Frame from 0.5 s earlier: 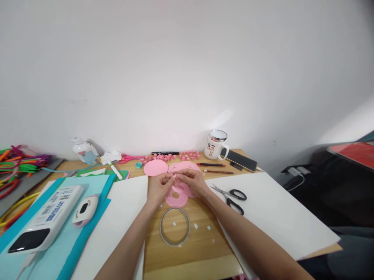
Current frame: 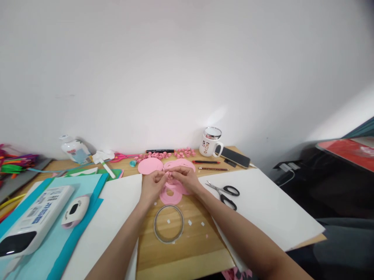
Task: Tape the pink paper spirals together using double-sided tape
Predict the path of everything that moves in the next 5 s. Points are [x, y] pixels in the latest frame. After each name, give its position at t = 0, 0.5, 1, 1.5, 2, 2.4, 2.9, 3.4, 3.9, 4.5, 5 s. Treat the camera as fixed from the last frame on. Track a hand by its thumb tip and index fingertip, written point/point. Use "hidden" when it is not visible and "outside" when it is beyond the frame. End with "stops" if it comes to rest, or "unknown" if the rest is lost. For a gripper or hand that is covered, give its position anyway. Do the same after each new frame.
right hand: [173, 175]/[170, 171] [173, 174]/[171, 170] [172, 176]/[174, 173] [172, 177]/[173, 175] [172, 175]/[173, 173] [172, 175]/[171, 173] [172, 174]/[173, 173] [172, 174]/[173, 173] [172, 174]/[172, 173] [170, 180]/[173, 174] [169, 183]/[171, 176]

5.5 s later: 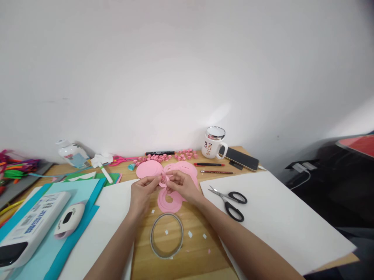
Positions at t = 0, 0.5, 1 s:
left hand: [162, 177]/[161, 178] [169, 181]/[167, 181] [172, 186]/[168, 184]

